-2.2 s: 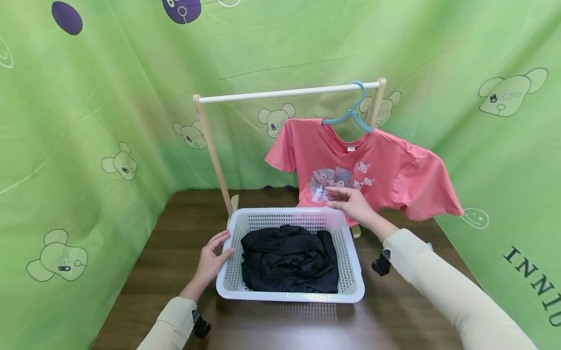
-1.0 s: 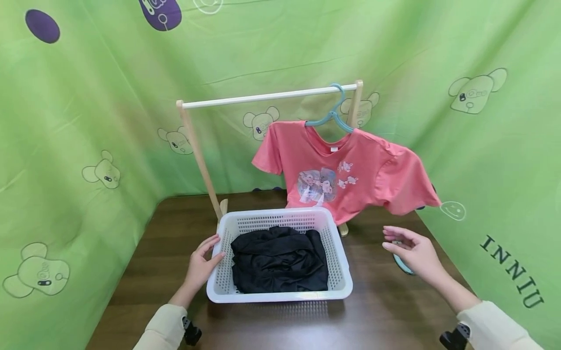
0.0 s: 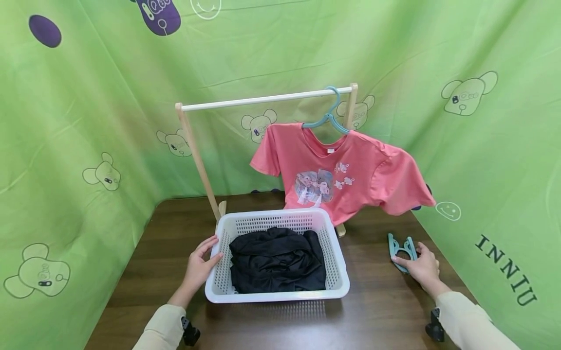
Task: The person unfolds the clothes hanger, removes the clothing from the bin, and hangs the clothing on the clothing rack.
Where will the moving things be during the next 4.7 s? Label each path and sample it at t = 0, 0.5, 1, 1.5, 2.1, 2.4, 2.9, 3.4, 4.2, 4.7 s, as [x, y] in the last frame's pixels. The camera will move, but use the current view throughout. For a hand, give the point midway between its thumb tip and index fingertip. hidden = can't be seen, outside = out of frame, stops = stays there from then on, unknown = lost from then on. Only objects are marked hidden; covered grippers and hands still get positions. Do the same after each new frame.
light blue folding hanger: [402, 253] [404, 255] [406, 258] [401, 256] [380, 246] [363, 240] [332, 231] [307, 228] [286, 240] [288, 247]
left hand: [235, 247] [235, 247] [235, 248] [235, 248] [236, 247] [235, 247] [235, 246] [247, 234] [290, 230] [293, 234]
right hand: [421, 249] [420, 252] [429, 253] [424, 252] [403, 242] [386, 236] [356, 226] [333, 224] [309, 234] [310, 228]

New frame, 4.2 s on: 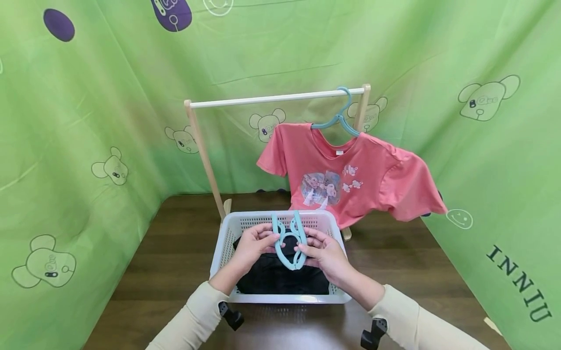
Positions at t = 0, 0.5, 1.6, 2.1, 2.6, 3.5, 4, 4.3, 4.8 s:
light blue folding hanger: [290, 243] [293, 250] [296, 240] [301, 233] [301, 222] [293, 210] [294, 215] [296, 218] [292, 214]
left hand: [294, 232] [297, 236] [277, 227] [280, 236] [283, 234] [280, 229] [275, 226] stops
right hand: [314, 237] [315, 231] [344, 212] [354, 212] [356, 215] [343, 219] [339, 229] [341, 232] [353, 220]

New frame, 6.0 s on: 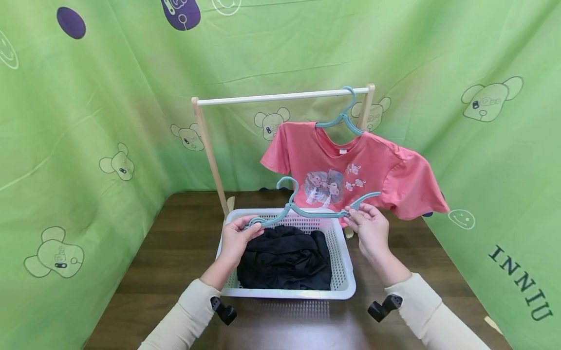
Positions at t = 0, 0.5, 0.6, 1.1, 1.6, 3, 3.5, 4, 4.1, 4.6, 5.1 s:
light blue folding hanger: [290, 205] [289, 203] [289, 202] [288, 201] [285, 201] [289, 199] [288, 195] [289, 193] [289, 193] [291, 193] [292, 188]
left hand: [275, 221] [276, 222] [276, 222] [278, 222] [273, 219] [264, 215] [258, 211] [256, 210] [258, 211] [257, 211] [252, 207]

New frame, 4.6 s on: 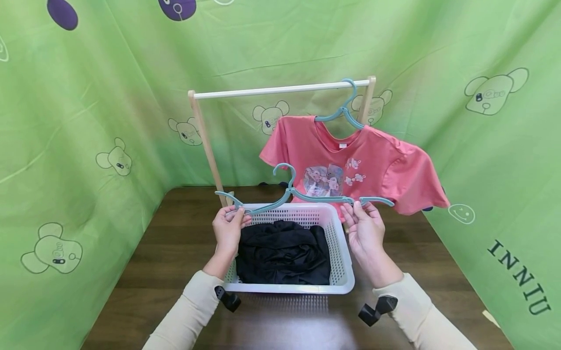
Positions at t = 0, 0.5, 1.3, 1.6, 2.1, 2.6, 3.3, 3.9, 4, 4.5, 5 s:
light blue folding hanger: [290, 189] [291, 184] [290, 181] [291, 181] [293, 181] [292, 180] [297, 185] [315, 201] [317, 203] [320, 204] [321, 201]
left hand: [256, 207] [251, 203] [249, 201] [249, 202] [251, 200] [251, 200] [254, 202] [267, 209] [268, 209] [271, 210] [274, 212]
right hand: [372, 199] [369, 201] [364, 203] [364, 203] [367, 202] [366, 200] [359, 196] [341, 201] [339, 203] [336, 206] [339, 201]

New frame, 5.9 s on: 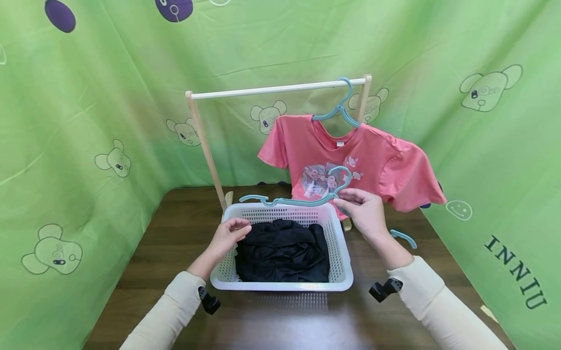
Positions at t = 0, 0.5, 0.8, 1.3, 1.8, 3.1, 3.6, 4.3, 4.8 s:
light blue folding hanger: [333, 194] [334, 199] [336, 202] [337, 204] [343, 204] [350, 207] [351, 206] stops
left hand: [265, 226] [269, 239] [272, 244] [270, 246] [271, 240] [269, 233] [270, 226] [274, 225] [273, 222]
right hand: [351, 195] [352, 199] [353, 202] [353, 204] [359, 204] [366, 207] [368, 207] stops

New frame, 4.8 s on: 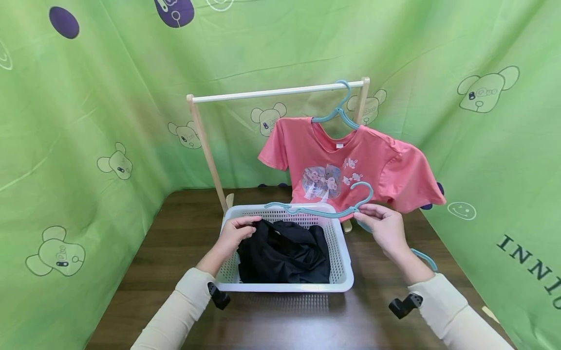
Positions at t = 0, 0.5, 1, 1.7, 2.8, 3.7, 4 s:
light blue folding hanger: [354, 208] [358, 207] [356, 211] [353, 211] [348, 210] [332, 209] [325, 210]
left hand: [273, 223] [274, 219] [273, 220] [275, 218] [285, 218] [303, 215] [310, 216]
right hand: [371, 208] [375, 208] [374, 212] [370, 212] [366, 210] [349, 210] [344, 211]

